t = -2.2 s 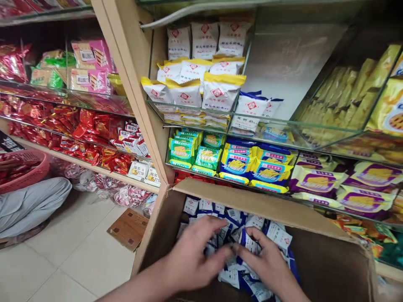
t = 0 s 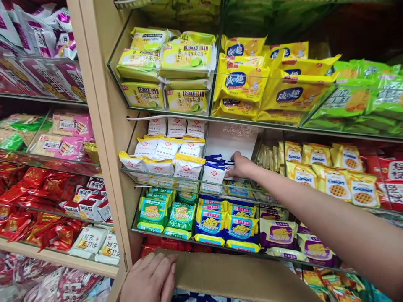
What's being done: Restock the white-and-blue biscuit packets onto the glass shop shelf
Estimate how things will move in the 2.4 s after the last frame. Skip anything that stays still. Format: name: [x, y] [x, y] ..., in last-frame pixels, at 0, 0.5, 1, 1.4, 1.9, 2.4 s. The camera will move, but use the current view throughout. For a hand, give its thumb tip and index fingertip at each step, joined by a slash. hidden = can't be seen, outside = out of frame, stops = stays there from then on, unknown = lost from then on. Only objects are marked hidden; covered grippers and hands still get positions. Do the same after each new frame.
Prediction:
white-and-blue biscuit packet: [230, 166] [231, 172] [234, 177] stops
white-and-blue biscuit packet: hidden hidden hidden outside outside [292, 266]
left hand: [171, 268]/[178, 263] [173, 265]/[178, 260] [178, 270]/[179, 270] [177, 301]/[188, 286] outside outside/[185, 282]

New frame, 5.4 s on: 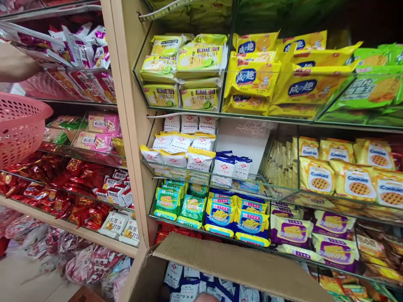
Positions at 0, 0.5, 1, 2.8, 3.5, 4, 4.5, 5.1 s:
white-and-blue biscuit packet: hidden [232, 282] [240, 249] [226, 167] stops
white-and-blue biscuit packet: hidden hidden hidden hidden outside [264, 245] [274, 159] [243, 169]

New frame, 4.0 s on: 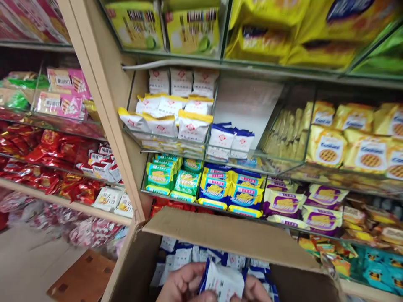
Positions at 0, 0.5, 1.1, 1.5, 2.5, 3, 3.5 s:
white-and-blue biscuit packet: [257, 217] [280, 126] [240, 143] [246, 142] stops

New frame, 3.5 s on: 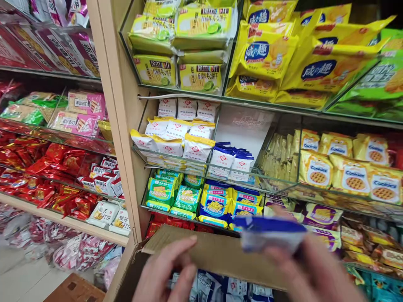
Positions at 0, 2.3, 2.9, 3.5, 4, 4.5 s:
white-and-blue biscuit packet: hidden hidden outside [250, 156] [245, 163] [248, 163]

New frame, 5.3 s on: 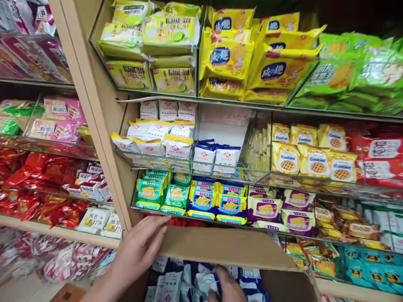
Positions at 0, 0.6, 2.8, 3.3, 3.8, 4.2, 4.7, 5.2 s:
white-and-blue biscuit packet: hidden [208, 273] hidden hidden [246, 143] [246, 147] [251, 136] hidden
left hand: [165, 234]/[173, 223] [206, 274]/[201, 248] [184, 236]/[188, 229] [184, 237]/[188, 230] [184, 236]/[188, 229] [185, 224]/[194, 218] [232, 160]/[236, 154] [222, 159]/[222, 157]
right hand: [217, 297]/[211, 275] [225, 271]/[221, 261] [228, 139]/[230, 138] [224, 148]/[228, 148] [242, 142]/[246, 136] [241, 146]/[243, 139] [251, 131]/[251, 129] unknown

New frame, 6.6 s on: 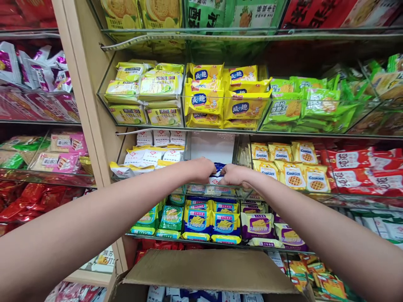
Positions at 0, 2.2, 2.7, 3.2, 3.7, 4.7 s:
white-and-blue biscuit packet: hidden outside outside [230, 168] [228, 169] [224, 181]
left hand: [210, 183]/[215, 176] outside outside [174, 269]/[179, 260] [173, 272]/[179, 265] [175, 275]/[182, 269]
right hand: [218, 186]/[218, 182] outside unknown

